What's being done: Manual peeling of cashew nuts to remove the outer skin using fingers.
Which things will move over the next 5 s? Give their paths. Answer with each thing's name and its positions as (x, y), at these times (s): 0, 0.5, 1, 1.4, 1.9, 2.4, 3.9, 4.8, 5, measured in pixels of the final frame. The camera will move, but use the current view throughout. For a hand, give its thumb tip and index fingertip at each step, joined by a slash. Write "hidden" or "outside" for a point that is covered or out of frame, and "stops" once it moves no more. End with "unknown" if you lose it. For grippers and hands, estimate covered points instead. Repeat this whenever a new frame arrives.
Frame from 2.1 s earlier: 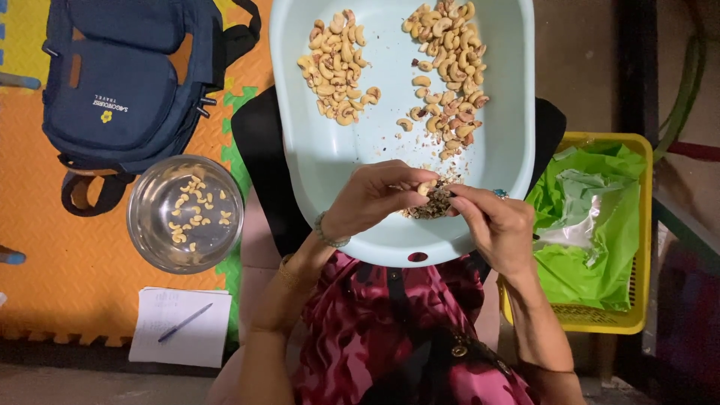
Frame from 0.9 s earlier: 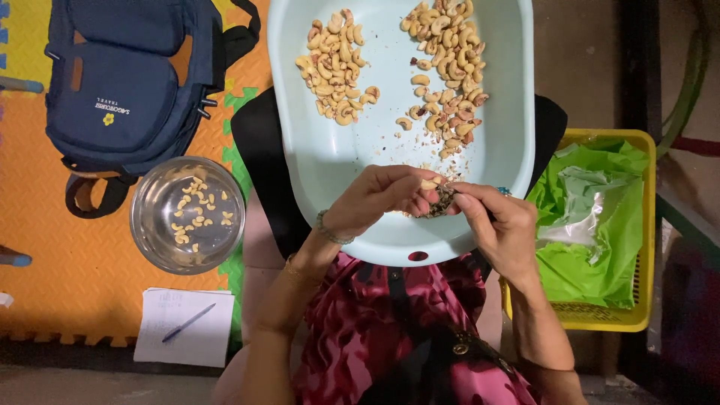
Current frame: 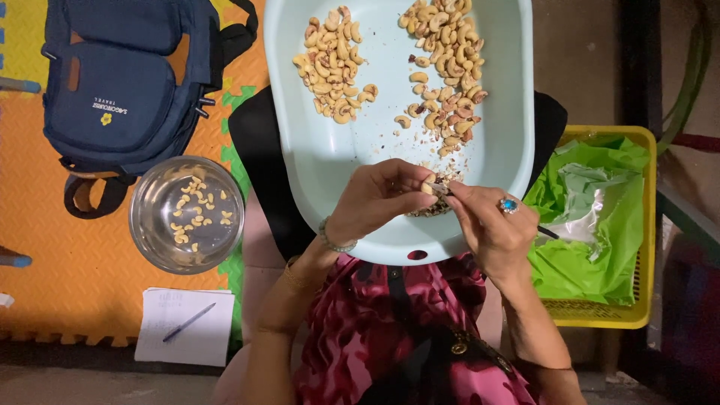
small black-handled peeling knife: (493, 210) (495, 207) (492, 213) (490, 215) (500, 212) (490, 215) (497, 207) (514, 199) (514, 192)
left hand: (430, 205)/(431, 181) (428, 208)/(436, 178) (426, 205)/(432, 175) (424, 205)/(431, 174) (419, 198)/(428, 176) (430, 203)/(429, 173) (400, 99)/(413, 86) (489, 38)/(502, 26) (457, 102)/(462, 78)
right hand: (453, 191)/(451, 188) (465, 193)/(463, 186) (458, 204)/(455, 196) (455, 203)/(453, 194) (468, 195)/(469, 185) (462, 199)/(459, 189) (473, 193)/(471, 183) (489, 195)/(493, 179) (498, 179)/(495, 165)

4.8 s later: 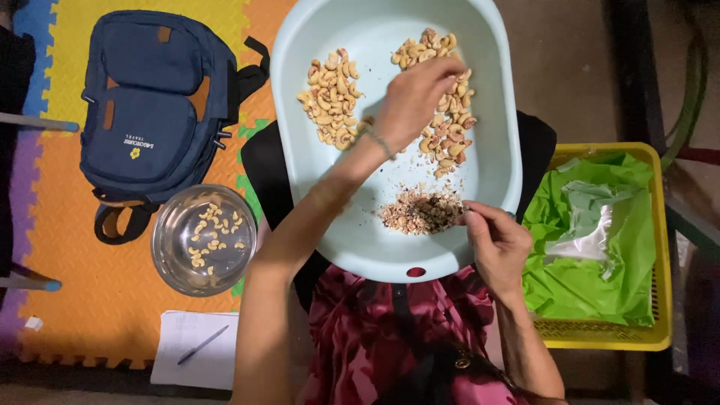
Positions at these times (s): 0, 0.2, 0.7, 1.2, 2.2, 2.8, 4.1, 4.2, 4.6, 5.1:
cashew nut with brown skin patches: hidden (423, 133) (405, 174) (414, 167) (413, 176) (407, 185) (396, 198) stops
small black-handled peeling knife: (489, 222) (486, 215) (452, 215) (450, 209) (458, 210) (458, 213) (458, 224) (458, 228) stops
left hand: (454, 78)/(465, 67) (420, 135)/(426, 114) (393, 178)/(405, 154) (399, 179)/(415, 145) (400, 199)/(413, 161) (398, 205)/(408, 174) (391, 220)/(392, 188) (393, 218)/(393, 187) (394, 218)/(394, 188) (396, 222)/(395, 195)
right hand: (466, 218)/(469, 202) (470, 202)/(467, 189) (429, 201)/(423, 189) (428, 194)/(421, 177) (433, 194)/(424, 182) (429, 197)/(424, 187) (431, 210)/(428, 202) (425, 217)/(422, 208) (431, 220)/(425, 209) (420, 214)/(416, 203)

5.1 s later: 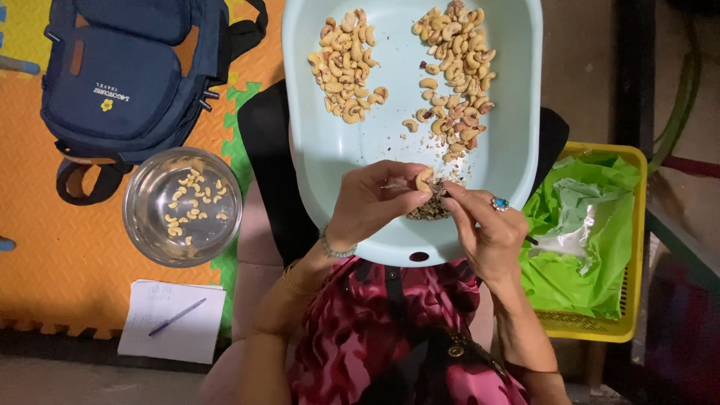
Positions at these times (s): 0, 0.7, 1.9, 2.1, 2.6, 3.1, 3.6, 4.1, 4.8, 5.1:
cashew nut with brown skin patches: (423, 180) (423, 183) (422, 188) (421, 183) (421, 186) (419, 188) (425, 192) (422, 200) (442, 200) (438, 211)
left hand: (423, 203)/(423, 174) (423, 203)/(421, 175) (423, 206)/(419, 183) (420, 196)/(419, 176) (417, 197)/(416, 180) (412, 189)/(414, 179) (411, 194)/(417, 183) (412, 198)/(420, 191) (424, 201)/(432, 188) (423, 208)/(434, 192)
right hand: (447, 196)/(445, 184) (459, 189)/(459, 181) (452, 190)/(449, 182) (446, 196)/(442, 187) (442, 198)/(441, 187) (455, 199)/(450, 191) (446, 203)/(443, 193) (455, 188)/(446, 187) (443, 207)/(448, 191) (452, 215)/(448, 201)

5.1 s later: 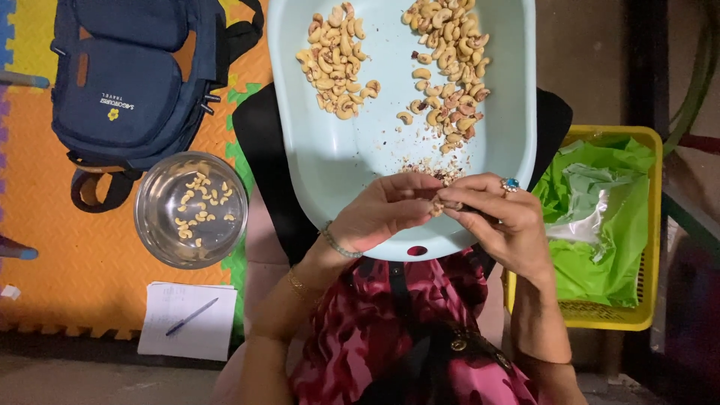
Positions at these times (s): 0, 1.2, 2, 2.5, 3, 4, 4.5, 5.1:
cashew nut with brown skin patches: (436, 206) (432, 179) (437, 179) (437, 190) (439, 192) (429, 182) (430, 193) (428, 184)
left hand: (421, 204)/(432, 186) (424, 198)/(433, 165) (431, 200)/(438, 168) (427, 210)/(439, 181) (432, 213)/(446, 178) (424, 205)/(431, 171) (429, 212)/(438, 177) (422, 205)/(431, 172)

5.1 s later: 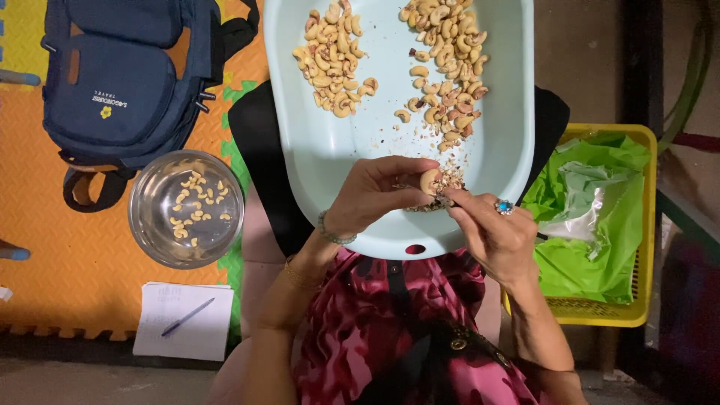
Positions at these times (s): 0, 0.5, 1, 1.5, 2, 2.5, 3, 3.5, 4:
right hand: (455, 207)/(448, 194) (451, 202)/(447, 190) (448, 198)/(442, 187) (460, 190)/(455, 176) (449, 199)/(442, 189) (443, 195)/(438, 185) (451, 204)/(445, 192) (446, 195)/(439, 187) (439, 185)/(434, 177)

